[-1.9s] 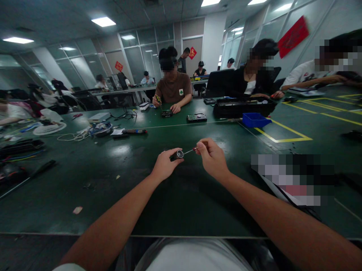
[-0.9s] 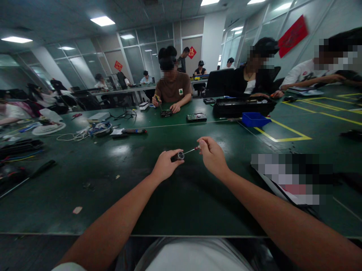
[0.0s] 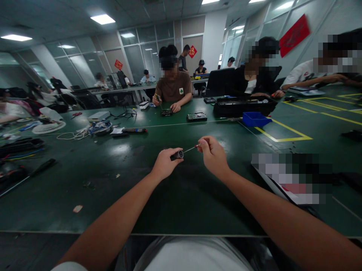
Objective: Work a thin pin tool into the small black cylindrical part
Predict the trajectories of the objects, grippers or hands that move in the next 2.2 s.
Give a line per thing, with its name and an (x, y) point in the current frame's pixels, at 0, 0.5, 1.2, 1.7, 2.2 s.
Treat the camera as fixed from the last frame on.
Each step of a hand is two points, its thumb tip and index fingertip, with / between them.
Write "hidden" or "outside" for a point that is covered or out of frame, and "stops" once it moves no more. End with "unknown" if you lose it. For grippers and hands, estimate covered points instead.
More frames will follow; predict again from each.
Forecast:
small black cylindrical part: (176, 155) (176, 156) (173, 153) (182, 166) (165, 147)
left hand: (182, 160)/(183, 149) (181, 161)/(183, 151) (181, 153)/(179, 154) (187, 168)/(187, 164) (172, 147)/(172, 142)

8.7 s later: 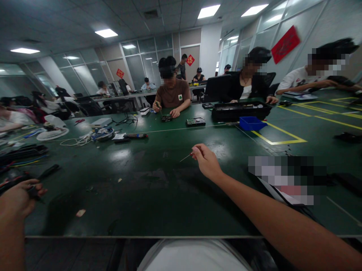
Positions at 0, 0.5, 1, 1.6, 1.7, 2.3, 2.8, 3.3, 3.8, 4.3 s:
thin pin tool with red handle: (191, 154) (191, 154) (191, 153) (200, 152) (201, 149) (197, 142) (197, 150) stops
small black cylindrical part: (33, 193) (37, 189) (63, 172) (182, 157) (187, 159) (178, 156) stops
left hand: (40, 188)/(35, 182) (39, 178)/(38, 178) (68, 169)/(68, 162) (183, 165)/(185, 152) (187, 166)/(191, 155) (184, 162)/(184, 154) stops
right hand: (195, 148)/(192, 151) (194, 148)/(192, 151) (194, 148)/(192, 151) (205, 137)/(204, 146) (206, 136)/(204, 144) (204, 132)/(201, 138) (202, 143)/(200, 146) (197, 149)/(196, 150) (200, 148)/(197, 147) (200, 145)/(198, 147)

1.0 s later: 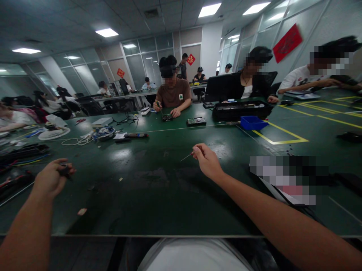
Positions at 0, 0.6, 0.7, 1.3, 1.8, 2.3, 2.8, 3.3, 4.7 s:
thin pin tool with red handle: (192, 153) (201, 151) (202, 148) (198, 141) (197, 150) stops
small black cylindrical part: (64, 171) (183, 156) (187, 159) (179, 156) (181, 158) stops
left hand: (69, 168)/(69, 161) (184, 164)/(186, 151) (188, 166)/(192, 155) (185, 161)/(185, 154) (185, 162)/(186, 154) (183, 161)/(184, 152) (184, 162)/(185, 153) stops
right hand: (195, 147)/(193, 150) (205, 137)/(204, 145) (207, 136)/(205, 143) (205, 131)/(202, 137) (203, 143)/(201, 146) (198, 149)/(197, 150) (200, 148)/(197, 146) stops

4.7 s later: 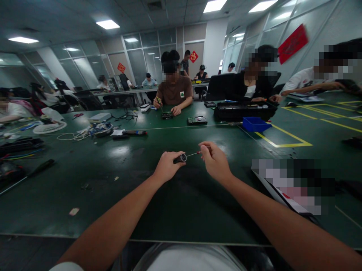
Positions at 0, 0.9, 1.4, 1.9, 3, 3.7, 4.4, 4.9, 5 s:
right hand: (202, 146)/(198, 147) (208, 139)/(206, 145) (204, 144)/(201, 147) (205, 145)/(202, 147) (201, 144)/(199, 148) (202, 145)/(201, 145) (203, 143)/(201, 146) (201, 145)/(199, 151) (203, 146)/(200, 147)

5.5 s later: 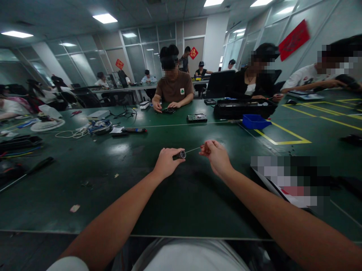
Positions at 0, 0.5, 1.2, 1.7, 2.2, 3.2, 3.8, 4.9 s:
small black cylindrical part: (179, 155) (179, 154) (179, 154) (179, 155) (179, 157) (168, 150) (182, 162) (131, 148)
left hand: (184, 159)/(185, 150) (184, 160)/(185, 149) (184, 158)/(185, 149) (184, 160)/(185, 150) (184, 161)/(185, 152) (170, 145)/(171, 141) (186, 166)/(187, 161) (136, 139)/(138, 140)

